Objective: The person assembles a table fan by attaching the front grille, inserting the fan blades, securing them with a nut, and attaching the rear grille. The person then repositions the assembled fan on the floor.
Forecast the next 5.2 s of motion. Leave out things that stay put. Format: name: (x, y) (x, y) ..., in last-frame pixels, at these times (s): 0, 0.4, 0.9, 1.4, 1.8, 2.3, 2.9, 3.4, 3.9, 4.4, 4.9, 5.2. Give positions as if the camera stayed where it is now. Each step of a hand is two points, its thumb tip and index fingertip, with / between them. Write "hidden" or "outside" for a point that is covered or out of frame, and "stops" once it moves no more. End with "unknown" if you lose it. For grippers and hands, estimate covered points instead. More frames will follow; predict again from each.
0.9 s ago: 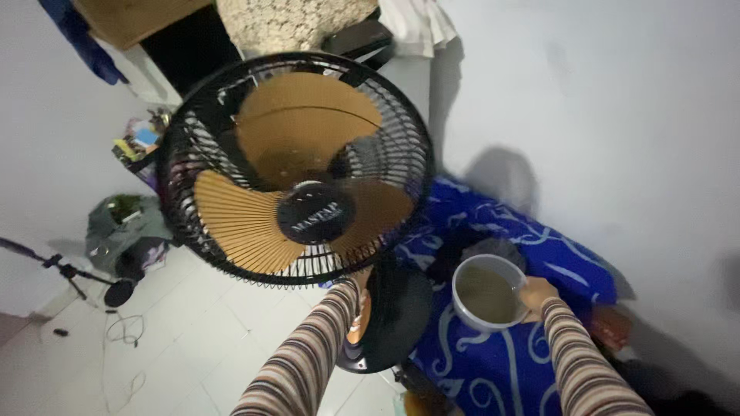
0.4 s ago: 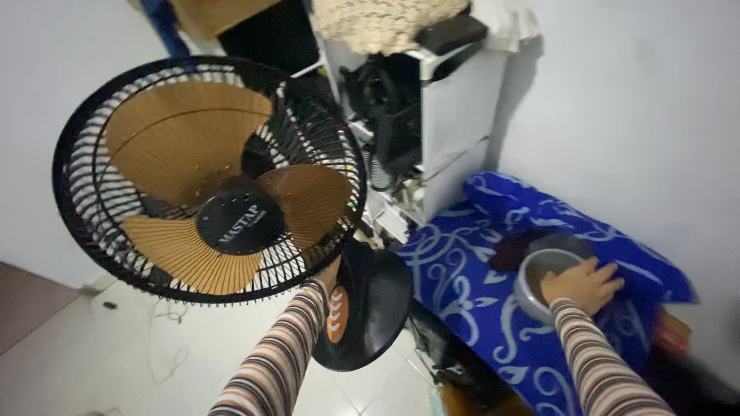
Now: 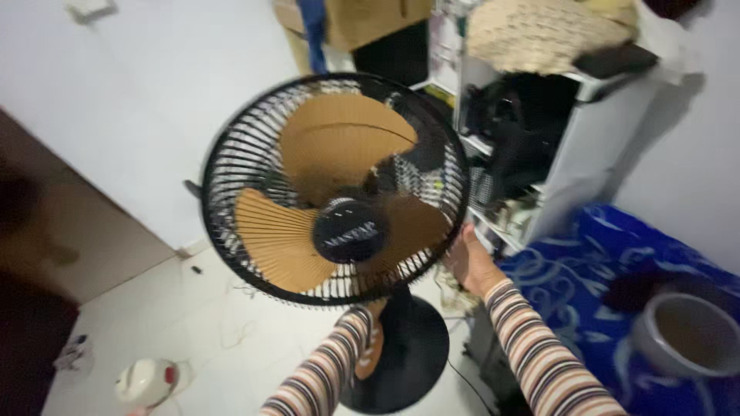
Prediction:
black table fan with orange blades: (349, 233) (298, 212) (296, 221) (265, 213) (267, 211) (263, 222) (262, 234) (244, 258) (230, 279) (216, 299) (214, 327) (236, 341)
left hand: (396, 297)/(380, 272) (352, 299)/(333, 274) (240, 245)/(213, 254) (225, 236)/(200, 243) (196, 250)/(189, 241) (195, 267)/(183, 254) (188, 279)/(171, 269) (174, 307)/(158, 293) (148, 314)/(149, 309) (139, 338)/(150, 348) (147, 368)/(164, 358) (177, 388)/(190, 379)
right hand: (471, 223)/(442, 217) (376, 214)/(358, 209) (369, 204)/(351, 209) (334, 189)/(322, 194) (325, 185)/(308, 200) (319, 191)/(306, 201) (319, 202)/(309, 213) (298, 220)/(295, 224) (277, 243)/(273, 241) (253, 260)/(252, 255) (249, 294)/(245, 284) (271, 310)/(266, 298)

